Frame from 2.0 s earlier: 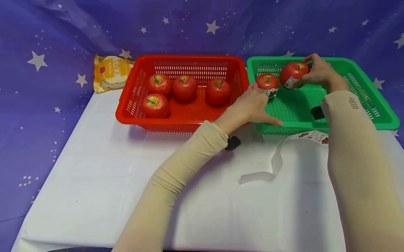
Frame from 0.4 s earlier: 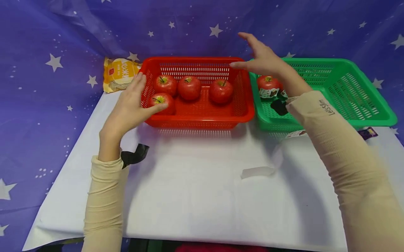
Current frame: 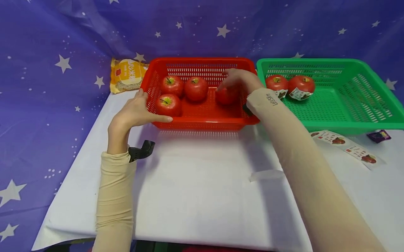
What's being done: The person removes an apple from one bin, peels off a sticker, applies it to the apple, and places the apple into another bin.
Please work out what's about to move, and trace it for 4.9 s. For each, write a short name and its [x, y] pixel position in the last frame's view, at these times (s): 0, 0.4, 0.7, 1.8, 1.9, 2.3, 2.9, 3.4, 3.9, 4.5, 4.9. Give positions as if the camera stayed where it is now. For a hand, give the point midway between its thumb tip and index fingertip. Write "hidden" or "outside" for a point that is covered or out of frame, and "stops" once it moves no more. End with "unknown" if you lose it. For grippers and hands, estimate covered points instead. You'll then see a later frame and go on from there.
red apple: [226, 94] [224, 94] [218, 89] [225, 146] stops
white sticker backing strip: [322, 137] [322, 137] [322, 137] [322, 137] [322, 137] [322, 137] [322, 137] [320, 135] [309, 148] [303, 144] [309, 140]
white sticker with apple picture: hidden hidden hidden hidden hidden hidden hidden hidden [300, 152] [284, 152] [279, 154]
left hand: [158, 104] [159, 105] [159, 105] [159, 105] [159, 104] [158, 103] [198, 107] [287, 169] [280, 154] [275, 159] [274, 161]
right hand: [218, 80] [217, 91] [211, 88] [218, 150] [219, 152] [216, 151] [287, 155] [280, 144] [288, 145] [288, 140] [284, 156]

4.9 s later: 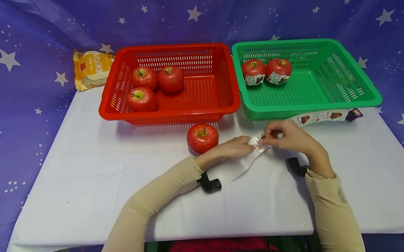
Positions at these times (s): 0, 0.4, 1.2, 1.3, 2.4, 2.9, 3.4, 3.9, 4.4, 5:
red apple: [203, 139] [203, 139] [203, 139] [203, 139] [203, 139] [203, 139] [204, 136] [223, 142] stops
white sticker backing strip: [284, 127] [283, 126] [278, 131] [275, 130] [272, 147] stops
white sticker with apple picture: [258, 143] [256, 144] [269, 142] [280, 137] [260, 130] [255, 134] [255, 129] [234, 136] [234, 137] [229, 141]
left hand: [254, 150] [257, 148] [250, 153] [248, 154] [260, 139] [252, 143] [207, 141] [226, 144] [229, 143] [227, 138]
right hand: [264, 144] [260, 153] [281, 140] [289, 137] [262, 139] [262, 127] [254, 131] [232, 139] [232, 138] [226, 133]

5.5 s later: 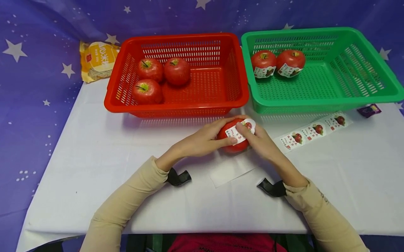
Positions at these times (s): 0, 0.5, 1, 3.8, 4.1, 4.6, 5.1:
red apple: [234, 136] [237, 136] [237, 137] [315, 63] stops
white sticker with apple picture: [240, 131] [239, 135] [241, 133] [311, 71] [315, 70] stops
left hand: [238, 131] [238, 131] [238, 126] [270, 104] [267, 88] [140, 83] [128, 89]
right hand: [235, 122] [237, 118] [233, 123] [319, 58] [306, 42] [225, 32] [166, 46]

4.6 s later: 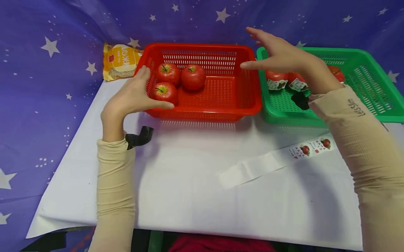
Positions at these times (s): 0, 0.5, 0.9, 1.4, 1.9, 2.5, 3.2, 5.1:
red apple: [193, 77] [193, 77] [192, 79] [194, 81] [217, 88] [237, 138] [224, 142] [225, 134]
white sticker backing strip: [286, 156] [286, 156] [286, 156] [286, 156] [286, 156] [286, 156] [286, 156] [295, 155]
left hand: [162, 85] [149, 89] [150, 91] [153, 92] [152, 94] [151, 94] [153, 97] [259, 162]
right hand: [245, 44] [188, 53] [181, 75] [187, 82] [208, 95] [229, 143] [218, 145] [264, 158]

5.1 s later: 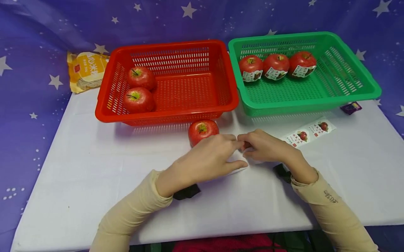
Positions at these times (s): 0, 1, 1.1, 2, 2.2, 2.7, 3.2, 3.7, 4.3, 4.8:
white sticker backing strip: [271, 147] [245, 160] [244, 160] [245, 157] [245, 156] [257, 149] [256, 154] [251, 162] [273, 152] [284, 147]
white sticker with apple picture: hidden [254, 155] [254, 155] [251, 150] [251, 149] [281, 128] [309, 119] [242, 140] [272, 129] [237, 143]
left hand: [238, 158] [238, 162] [245, 155] [249, 147] [248, 151] [243, 159] [246, 156] [244, 159] [246, 159] [230, 150]
right hand: [246, 153] [252, 152] [251, 149] [253, 158] [257, 154] [291, 124] [293, 120] [244, 140] [273, 130] [236, 146]

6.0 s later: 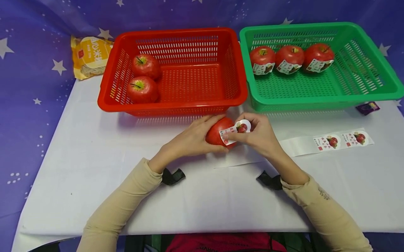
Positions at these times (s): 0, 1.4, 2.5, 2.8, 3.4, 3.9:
red apple: [221, 132] [231, 130] [284, 119] [321, 64] [270, 82] [268, 82]
white sticker with apple picture: [235, 131] [232, 128] [293, 131] [334, 66] [271, 87] [270, 90]
left hand: [226, 133] [231, 125] [263, 80] [269, 80] [270, 86] [270, 81]
right hand: [230, 133] [238, 111] [285, 118] [324, 55] [270, 75] [270, 80]

